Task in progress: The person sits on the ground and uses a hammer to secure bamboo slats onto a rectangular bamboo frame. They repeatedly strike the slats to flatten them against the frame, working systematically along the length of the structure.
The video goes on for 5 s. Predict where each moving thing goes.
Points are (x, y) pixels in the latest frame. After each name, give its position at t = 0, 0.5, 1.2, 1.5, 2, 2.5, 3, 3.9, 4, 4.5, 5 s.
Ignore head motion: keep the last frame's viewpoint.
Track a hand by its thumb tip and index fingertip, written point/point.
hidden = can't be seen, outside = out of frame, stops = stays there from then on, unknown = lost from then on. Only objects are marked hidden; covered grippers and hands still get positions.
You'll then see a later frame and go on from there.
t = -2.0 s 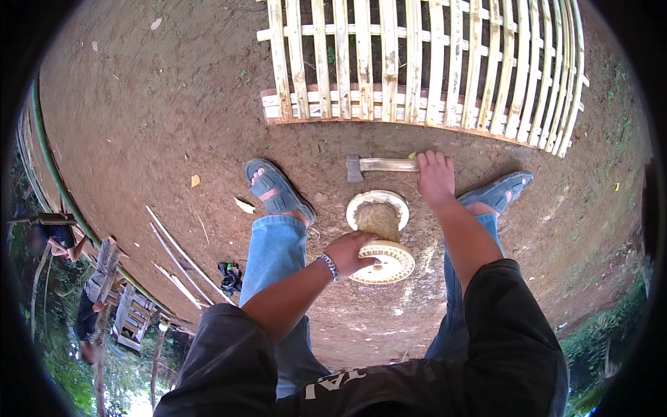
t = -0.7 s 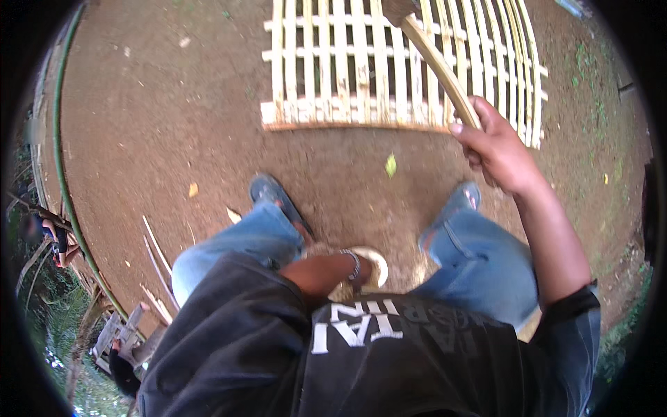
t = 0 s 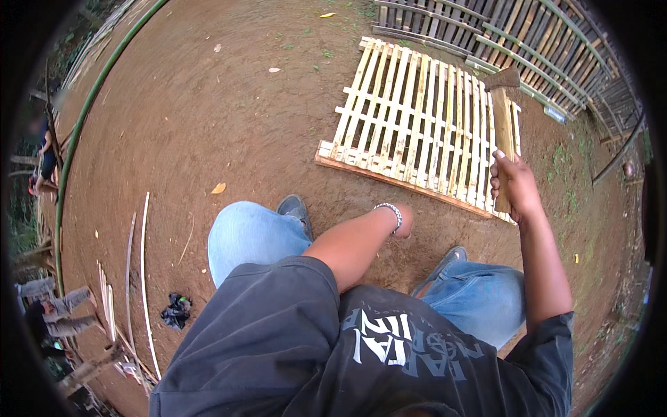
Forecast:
hatchet-style hammer with wooden handle: (503, 127) (478, 98) (390, 164) (396, 179) (378, 170) (406, 180) (395, 186) (386, 191) (388, 189) (390, 188) (366, 162)
left hand: (403, 234)/(398, 231) (398, 239)/(392, 228) (355, 226)/(345, 221) (349, 189)/(345, 190) (184, 90)/(186, 79) (255, 93)/(255, 94) (256, 106)/(253, 106) (259, 108)/(253, 106) (259, 109)/(253, 106) (238, 99)/(231, 95) (289, 129)/(282, 112)
right hand: (496, 152)/(497, 159) (479, 127)/(474, 135) (390, 200)/(396, 192) (403, 208)/(411, 202) (372, 195)/(376, 195) (395, 203)/(398, 203) (384, 213)/(388, 211) (377, 218)/(381, 215) (378, 218)/(382, 215) (385, 217)/(389, 214) (373, 189)/(380, 180)

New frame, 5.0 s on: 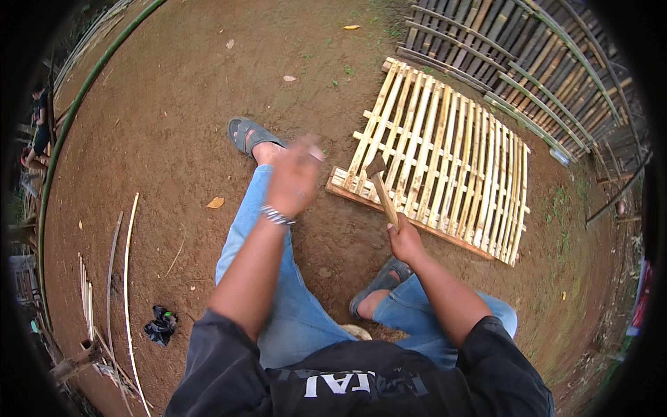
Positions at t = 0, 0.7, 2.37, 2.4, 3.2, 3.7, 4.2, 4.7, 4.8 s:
hatchet-style hammer with wooden handle: (385, 196) (378, 185) (372, 172) (375, 174) (377, 201) (367, 192) (364, 183) (395, 190) (405, 176)
left hand: (317, 158)/(310, 134) (350, 218)/(341, 177) (343, 220)/(343, 178) (344, 220)/(344, 178) (345, 219)/(345, 177) (346, 223)/(344, 183) (344, 220)/(342, 183) stops
right hand: (389, 226)/(396, 216) (383, 214)/(388, 198) (394, 203)/(390, 187) (394, 204)/(391, 187) (394, 227)/(394, 211) (391, 209)/(389, 197) (394, 206)/(386, 192) (409, 218)/(410, 202) (410, 206)/(414, 190)

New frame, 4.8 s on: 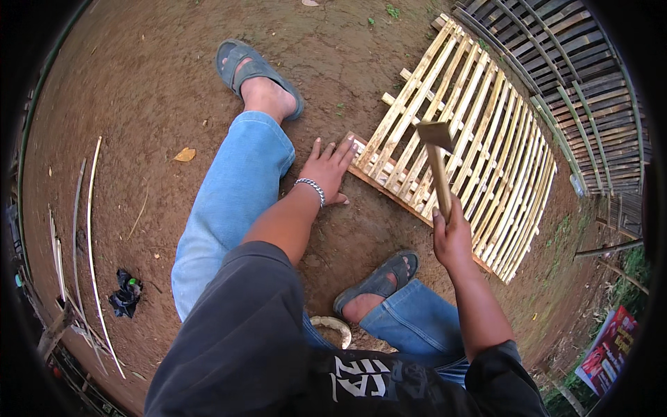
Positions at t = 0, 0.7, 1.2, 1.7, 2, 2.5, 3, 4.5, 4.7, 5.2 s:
hatchet-style hammer with wooden handle: (439, 172) (409, 180) (410, 161) (408, 192) (406, 193) (418, 193) (416, 206) (386, 210) (416, 204) (403, 203)
left hand: (343, 199)/(352, 146) (368, 179)/(348, 144) (367, 179)/(349, 144) unknown
right hand: (435, 212)/(445, 193) (419, 219)/(425, 198) (428, 205)/(429, 181) (415, 225)/(421, 207) (410, 226)/(418, 208) (412, 229)/(421, 212) (389, 236)/(394, 231) (388, 241)/(396, 227) (403, 230)/(416, 215) (407, 237)/(414, 221)

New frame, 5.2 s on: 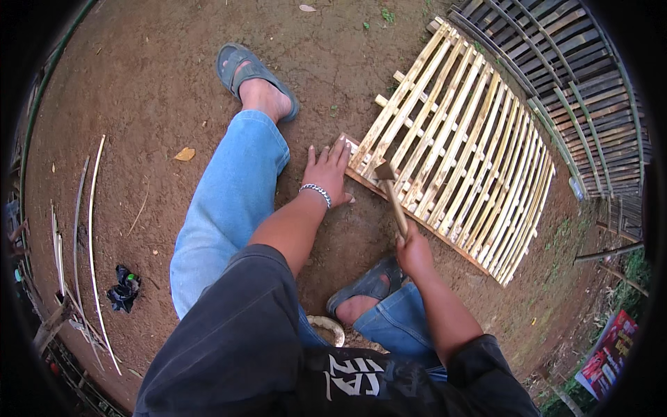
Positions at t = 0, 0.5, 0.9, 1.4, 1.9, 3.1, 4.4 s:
hatchet-style hammer with wooden handle: (394, 201) (438, 179) (418, 187) (412, 187) (405, 195) (408, 191) (468, 202)
left hand: (349, 196)/(345, 142) (380, 191)/(350, 137) (379, 188)/(351, 136) unknown
right hand: (398, 235)/(406, 220) (423, 213)/(436, 196) (412, 222)/(421, 204) (421, 226)/(427, 206) (423, 239)/(424, 218) (414, 225)/(419, 208) (446, 231)/(449, 229)

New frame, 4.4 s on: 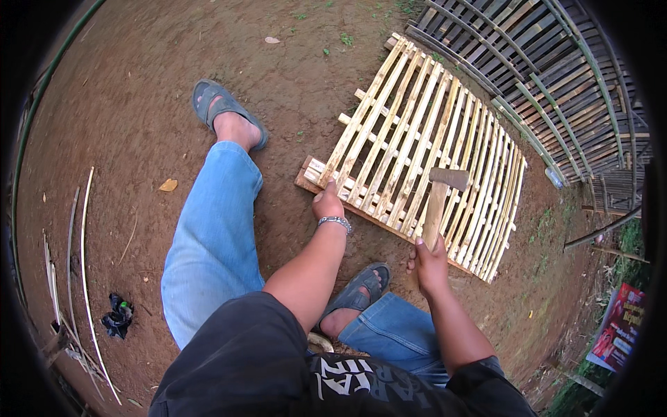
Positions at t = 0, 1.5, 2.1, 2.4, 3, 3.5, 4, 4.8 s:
hatchet-style hammer with wooden handle: (436, 208) (388, 212) (398, 213) (385, 212) (380, 216) (382, 198) (385, 222) (396, 226)
reddish wooden beam: (386, 228) (368, 191) stops
left hand: (330, 179)/(333, 186) (345, 182)/(340, 153) (345, 180)/(341, 153) (345, 180)/(342, 153) (344, 181)/(343, 153) stops
right hand: (417, 238)/(421, 236) (390, 244)/(398, 229) (389, 241)/(396, 222) (388, 243)/(394, 224) (408, 251)/(406, 233) (399, 237)/(399, 215) (393, 253)/(398, 234) (387, 256)/(393, 237)

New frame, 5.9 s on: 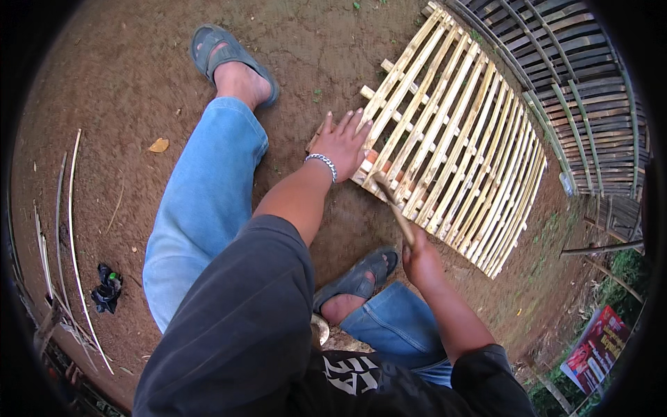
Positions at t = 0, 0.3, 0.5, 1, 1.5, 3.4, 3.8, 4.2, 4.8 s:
hatchet-style hammer with wooden handle: (396, 212) (406, 213) (405, 207) (407, 203) (409, 201) (412, 210) (413, 215) (429, 234) (420, 230)
right hand: (405, 248)/(409, 226) (401, 248)/(407, 227) (410, 249)/(417, 228) (410, 236)/(418, 220) (418, 244)/(423, 225) (403, 247)/(415, 234) (399, 247)/(408, 235) (389, 251)/(396, 247) (379, 254)/(385, 251)

